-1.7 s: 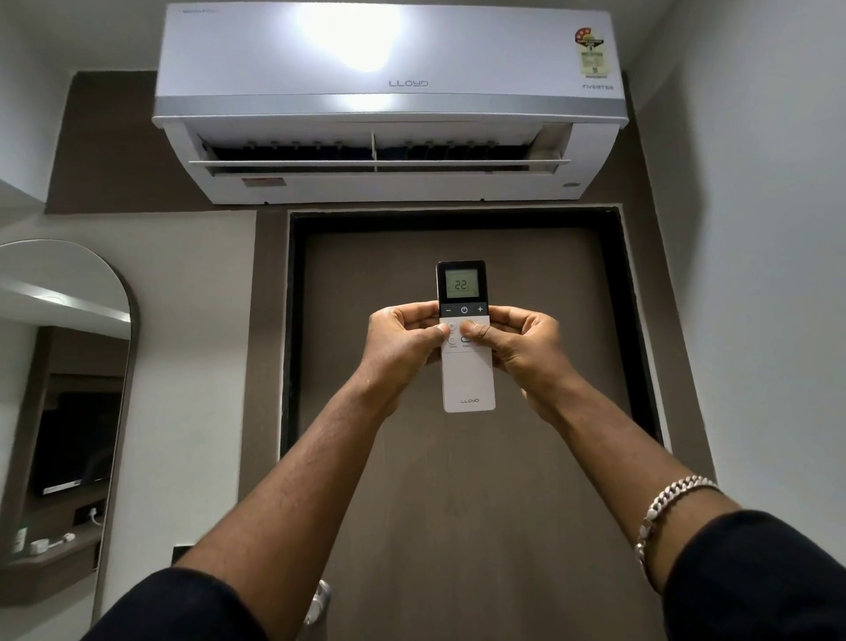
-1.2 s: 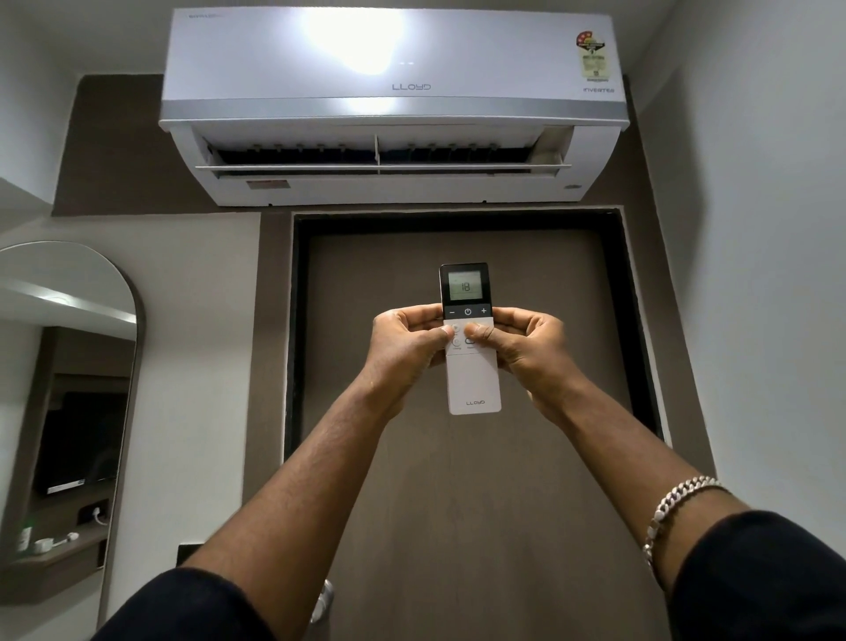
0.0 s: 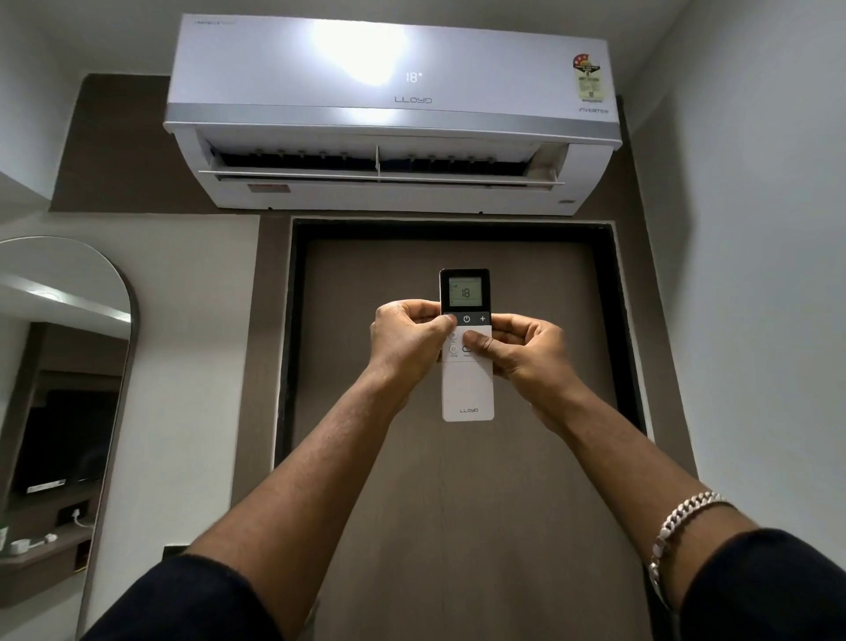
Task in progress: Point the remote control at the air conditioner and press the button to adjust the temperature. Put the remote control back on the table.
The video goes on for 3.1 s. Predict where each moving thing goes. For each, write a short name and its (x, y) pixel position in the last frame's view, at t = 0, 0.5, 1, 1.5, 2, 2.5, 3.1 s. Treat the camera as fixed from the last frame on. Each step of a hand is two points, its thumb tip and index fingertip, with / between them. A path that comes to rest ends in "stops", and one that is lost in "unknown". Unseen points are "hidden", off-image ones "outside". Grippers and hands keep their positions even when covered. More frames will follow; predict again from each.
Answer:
white air conditioner remote control: (467, 346) (473, 348) (477, 349) (475, 355) (476, 360) (485, 400) outside
left hand: (451, 316)/(453, 314) (458, 318)/(458, 313) (462, 321)/(460, 316) (462, 325)/(462, 321) (459, 333)/(459, 329) (469, 375)/(470, 372) outside
right hand: (467, 339)/(472, 322) (475, 339)/(478, 321) (479, 343)/(481, 325) (475, 347)/(480, 331) (476, 353)/(480, 336) (486, 396)/(489, 380) outside

